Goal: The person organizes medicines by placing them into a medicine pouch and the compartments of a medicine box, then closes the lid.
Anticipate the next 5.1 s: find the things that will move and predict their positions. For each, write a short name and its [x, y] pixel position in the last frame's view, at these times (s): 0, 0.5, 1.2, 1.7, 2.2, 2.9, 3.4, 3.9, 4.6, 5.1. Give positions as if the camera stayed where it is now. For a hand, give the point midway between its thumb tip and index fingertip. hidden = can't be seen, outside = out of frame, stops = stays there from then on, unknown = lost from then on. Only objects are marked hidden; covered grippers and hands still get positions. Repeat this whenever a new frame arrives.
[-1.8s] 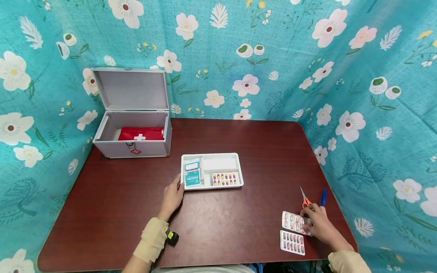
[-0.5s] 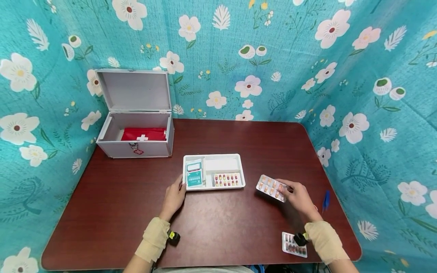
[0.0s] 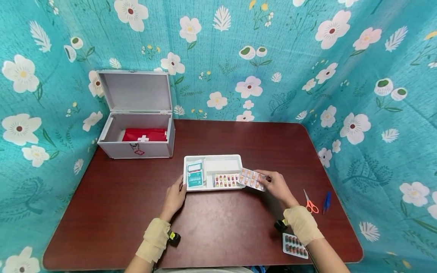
blister pack of orange and white capsules: [253, 180] [239, 175] [226, 177] [220, 174] stops
blister pack of dark red capsules: [295, 246] [295, 246] [295, 246] [295, 246] [295, 246] [292, 240] [289, 232] [276, 213] [247, 185] [234, 178]
right hand: [259, 176] [245, 173] [234, 176] [247, 177] [295, 210] [295, 243] [291, 229] [278, 209] [249, 182] [236, 176]

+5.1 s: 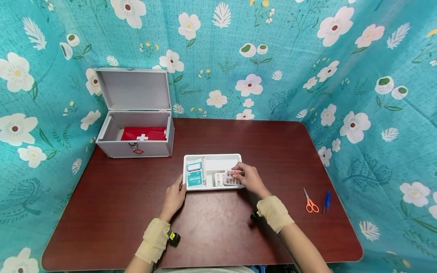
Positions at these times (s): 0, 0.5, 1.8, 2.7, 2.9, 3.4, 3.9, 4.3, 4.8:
orange-handled scissors: [310, 202] [310, 202] [307, 201] [283, 182] [265, 175] [233, 166] [225, 166] stops
right hand: [236, 175] [232, 177] [316, 206] [289, 188] [271, 179] [239, 167] [232, 165] [233, 165] [280, 167]

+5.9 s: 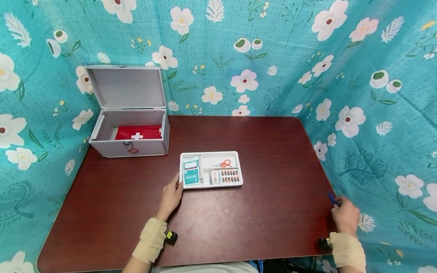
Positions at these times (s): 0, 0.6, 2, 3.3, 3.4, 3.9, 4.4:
blue plastic tweezers: [333, 200] [309, 185] [219, 159] [218, 159] [217, 159] [214, 158] [226, 121]
right hand: [341, 203] [317, 185] [231, 158] [235, 159] [235, 158] [236, 157] [243, 164]

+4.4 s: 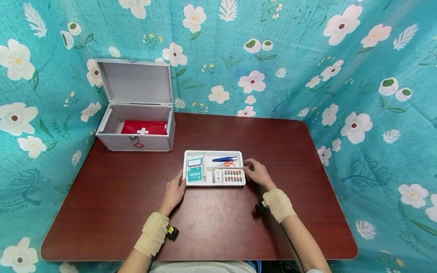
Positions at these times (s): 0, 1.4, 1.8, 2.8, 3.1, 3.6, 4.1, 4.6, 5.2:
white compartment tray: [214, 168] [225, 162] [239, 157] [237, 144] [229, 141] [214, 141] [208, 145] stops
silver first aid box with hinged lid: [137, 123] [137, 123] [138, 124] [180, 139] [200, 144] [211, 148] stops
left hand: [188, 175] [121, 125] [106, 127] [150, 142] [168, 149] [177, 149] stops
right hand: [247, 165] [260, 166] [274, 165] [273, 154] [266, 150] [252, 148] [246, 150] [243, 154] [240, 150]

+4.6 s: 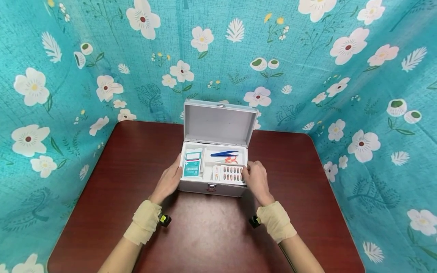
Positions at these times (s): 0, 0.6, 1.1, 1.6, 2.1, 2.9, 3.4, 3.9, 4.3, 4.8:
left hand: [184, 159] [185, 161] [188, 164] [186, 164] [186, 163] [175, 112] [185, 102] [187, 138] [187, 159] [188, 162]
right hand: [248, 169] [245, 165] [247, 171] [248, 168] [250, 166] [250, 161] [249, 161] [258, 161] [251, 162] [248, 165]

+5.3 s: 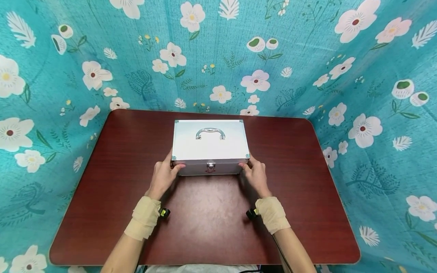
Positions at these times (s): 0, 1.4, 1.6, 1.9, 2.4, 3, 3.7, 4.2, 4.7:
left hand: [183, 155] [185, 165] [184, 165] [183, 166] [190, 149] [211, 150] stops
right hand: [244, 157] [243, 161] [242, 162] [244, 161] [240, 173] [229, 174] [216, 172] [216, 167] [216, 166]

